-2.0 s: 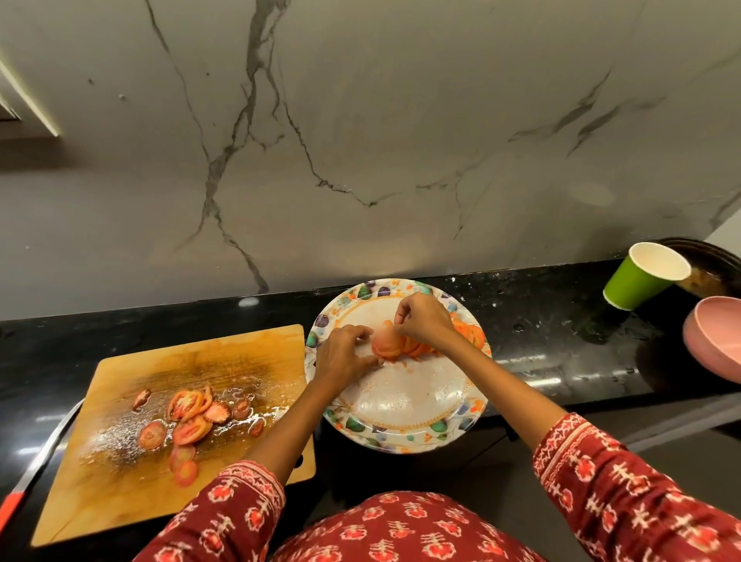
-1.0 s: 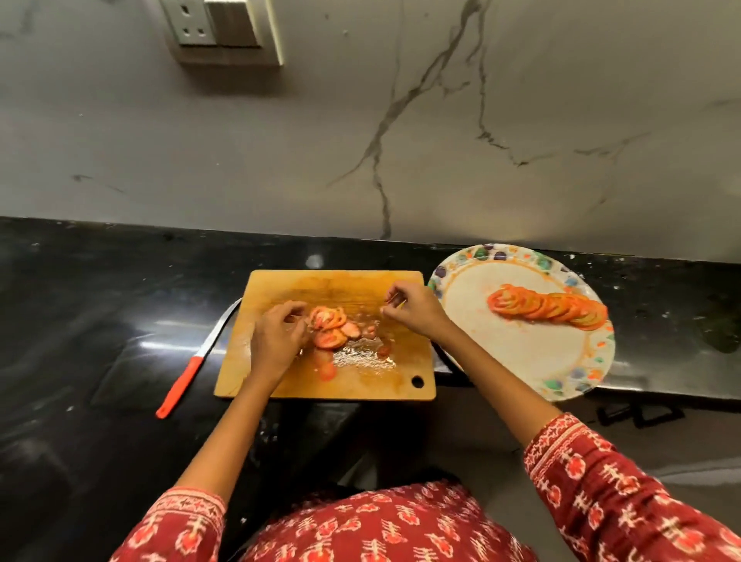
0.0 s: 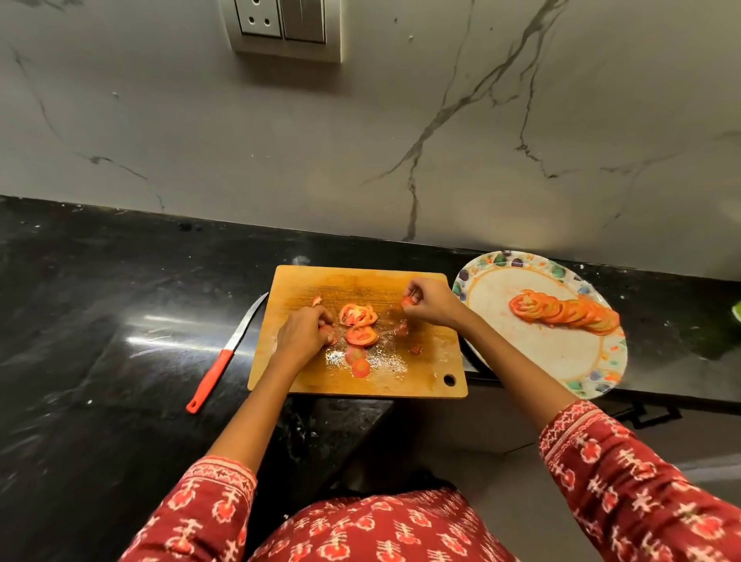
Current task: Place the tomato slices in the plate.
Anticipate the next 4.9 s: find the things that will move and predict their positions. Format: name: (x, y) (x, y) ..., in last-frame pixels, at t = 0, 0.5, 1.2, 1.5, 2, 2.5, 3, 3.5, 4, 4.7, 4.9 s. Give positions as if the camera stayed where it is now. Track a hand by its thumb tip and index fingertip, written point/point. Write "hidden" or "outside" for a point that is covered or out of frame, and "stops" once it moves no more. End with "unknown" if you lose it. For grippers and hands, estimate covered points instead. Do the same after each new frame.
small tomato slice: (409, 302) (473, 294) (520, 304) (523, 303) (528, 304) (524, 305) (525, 304) hidden hidden hidden hidden
round tomato slice: (329, 335) (382, 296) (489, 303) (507, 304) (514, 307) stops
thin tomato slice: (353, 314) (353, 314) (353, 314) (353, 314) (353, 314) (353, 314) (353, 314) (353, 314) (353, 314) (344, 303) (344, 302)
left hand: (332, 335)/(332, 322) (374, 290)/(383, 286) (480, 297)/(486, 289) (505, 301)/(509, 291) (507, 299)/(508, 289) (517, 316)/(513, 287) (506, 316)/(507, 285) (424, 307)/(424, 285) (322, 327)/(321, 307) (336, 306)/(340, 296) (337, 303)/(339, 299)
right hand: (402, 308)/(404, 301) (468, 301)/(467, 292) (525, 299)/(526, 296) (534, 297)/(531, 291) (539, 288)/(537, 280) (524, 316)/(520, 279) (526, 315)/(530, 273) (479, 302)/(479, 284) (382, 318)/(380, 303) (348, 307)/(346, 297) (349, 304)/(349, 299)

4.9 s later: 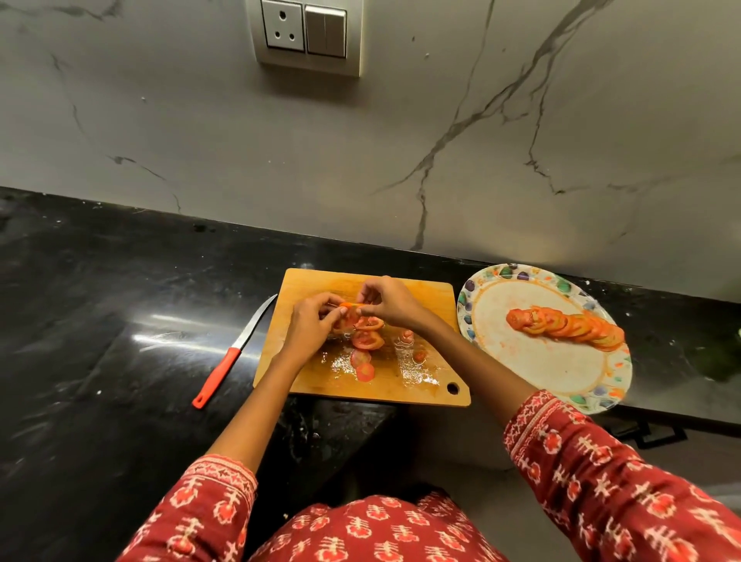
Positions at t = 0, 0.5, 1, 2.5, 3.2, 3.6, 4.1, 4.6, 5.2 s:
thin tomato slice: (351, 306) (384, 296) (407, 308) (519, 315) (516, 317) (519, 319) stops
tomato slice: (357, 322) (351, 322) (359, 322) (508, 319) stops
left hand: (344, 307)/(347, 303) (341, 325)/(342, 313) (360, 325)/(360, 315) (510, 328)/(514, 319) (516, 328)/(502, 296) (519, 329)/(510, 303) (516, 333)/(511, 307) (492, 325)/(496, 305) (356, 322)/(358, 307)
right hand: (356, 308)/(356, 303) (386, 295)/(392, 292) (412, 299)/(415, 301) (530, 306)/(531, 309) (520, 329)/(514, 290) (514, 326)/(518, 285) (521, 326)/(528, 286) (530, 311)/(534, 284) (432, 315)/(433, 300)

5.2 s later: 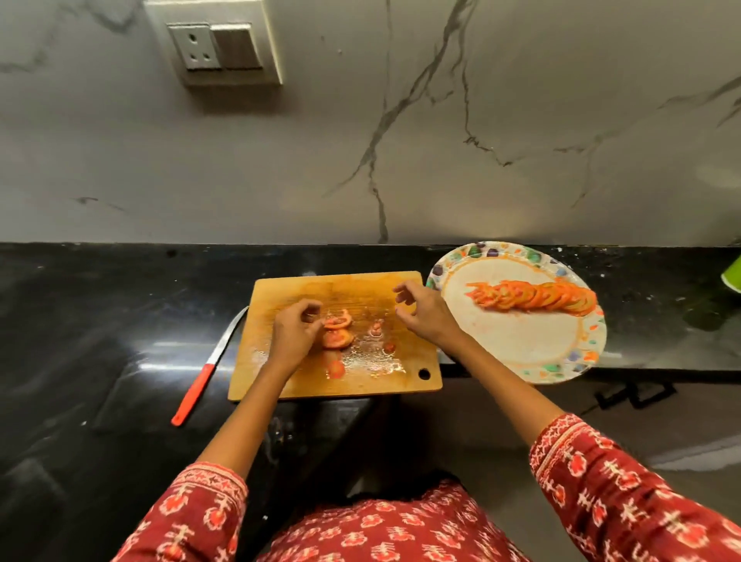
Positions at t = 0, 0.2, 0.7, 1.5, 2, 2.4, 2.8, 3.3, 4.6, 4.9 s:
tomato slice: (337, 321) (337, 321) (333, 321) (305, 319) (301, 321) (303, 319) (325, 306) (411, 295) (468, 293) (475, 293)
large tomato slice: (337, 338) (337, 338) (337, 338) (337, 338) (329, 336) (329, 331) (375, 306) (479, 298) (479, 295) (485, 294)
left hand: (322, 322)/(322, 307) (297, 334)/(297, 320) (298, 329)/(297, 314) (300, 327)/(297, 323) (297, 330)/(294, 327) (301, 326)/(296, 323) (323, 313)/(320, 308) (415, 300)/(412, 295) (474, 306)/(470, 293) (479, 304)/(475, 291)
right hand: (394, 305)/(394, 289) (360, 316)/(361, 293) (337, 324)/(330, 309) (340, 314)/(335, 303) (335, 341)/(339, 323) (343, 327)/(342, 325) (384, 302)/(389, 304) (492, 296)/(491, 296) (476, 303)/(474, 262) (488, 309)/(486, 260)

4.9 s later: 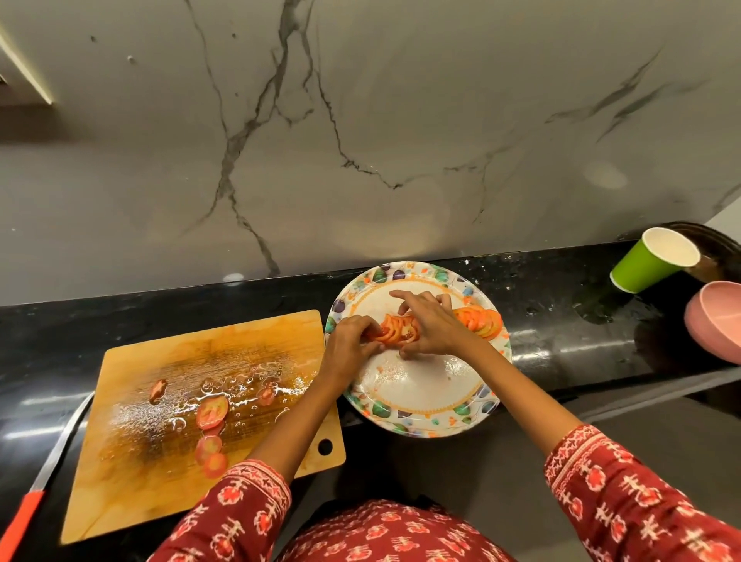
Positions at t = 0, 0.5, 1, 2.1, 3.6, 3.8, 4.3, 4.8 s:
tomato slice: (212, 413) (212, 413) (212, 413) (212, 409) (219, 408) (225, 400) (275, 359) (339, 360)
thin pale tomato slice: (208, 448) (208, 448) (208, 448) (208, 448) (208, 448) (208, 448) (215, 455) (242, 421)
left hand: (386, 345)/(380, 330) (386, 348)/(381, 333) (383, 342)/(380, 331) (192, 428)/(192, 414) (150, 435)/(158, 422) (155, 435)/(164, 423) (217, 453)/(213, 443) (241, 417)/(241, 407)
right hand: (396, 350)/(390, 292) (398, 347)/(395, 291) (402, 349)/(403, 292) (290, 398)/(290, 362) (206, 424)/(214, 393) (213, 416)/(215, 405) (269, 360)/(279, 359) (343, 365)/(346, 359)

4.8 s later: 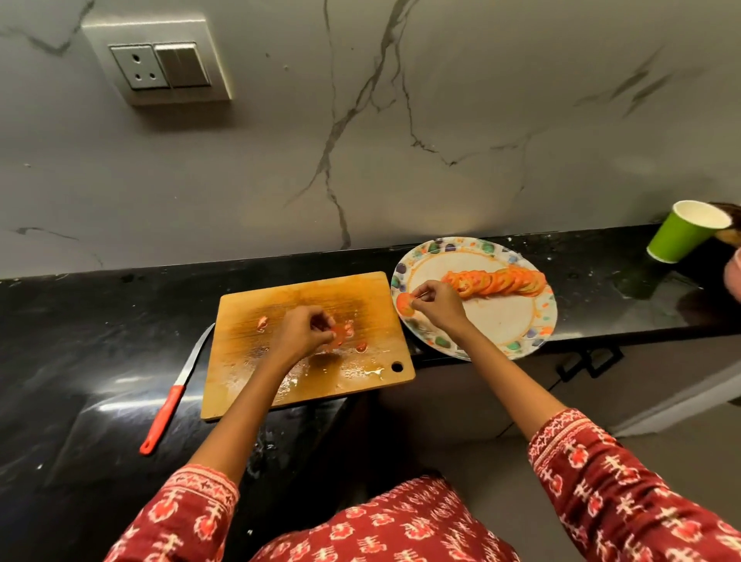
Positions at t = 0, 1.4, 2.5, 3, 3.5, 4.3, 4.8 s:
tomato slice: (406, 302) (447, 286) (447, 286) (447, 286) hidden hidden hidden
thin pale tomato slice: (336, 335) (436, 285) (435, 287) (435, 287) hidden hidden hidden
small tomato end slice: (321, 351) (321, 351) (337, 333) (343, 326) (408, 279) (433, 287) (438, 287)
small thin tomato slice: hidden (307, 348) (307, 346) (313, 345) (317, 324) (418, 280) (429, 284)
left hand: (333, 335)/(334, 327) (431, 284)/(432, 280) (305, 352)/(301, 333) (313, 345)/(312, 338) (315, 323)/(316, 317) (421, 280)/(420, 269) (428, 288)/(423, 275)
right hand: (411, 303)/(413, 300) (460, 259)/(462, 258) (346, 326)/(342, 317) (347, 321)/(346, 319) (409, 279)/(414, 277) (431, 278)/(431, 276) (458, 266)/(453, 263)

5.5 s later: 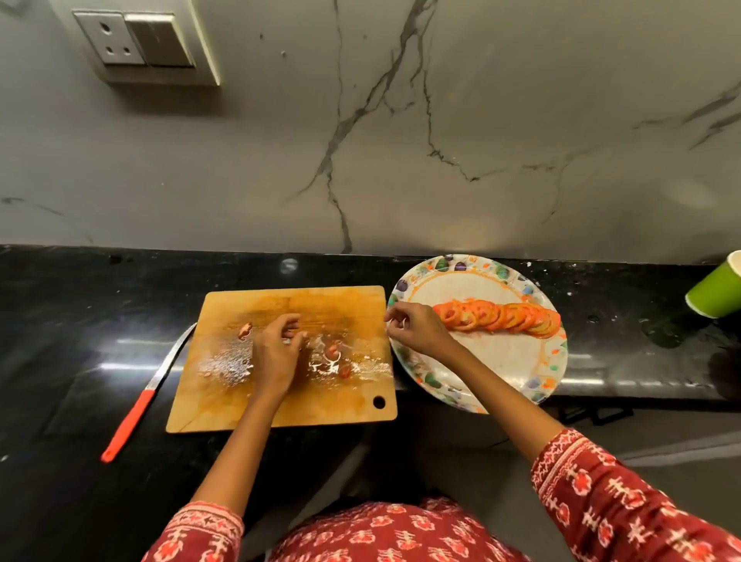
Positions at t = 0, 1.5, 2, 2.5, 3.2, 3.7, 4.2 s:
small thin tomato slice: hidden (422, 313) (427, 312) (428, 316) (433, 315) (432, 315) (443, 312)
left hand: (305, 333)/(299, 315) (396, 338)/(401, 320) (430, 322)/(430, 308) (433, 330)/(426, 296) (443, 324)/(432, 295) (443, 326)/(438, 293) (453, 327)/(448, 289)
right hand: (389, 327)/(386, 321) (465, 318)/(473, 304) (433, 318)/(433, 287) (447, 322)/(448, 277) (444, 326)/(446, 276) (453, 326)/(456, 273) (458, 327)/(465, 273)

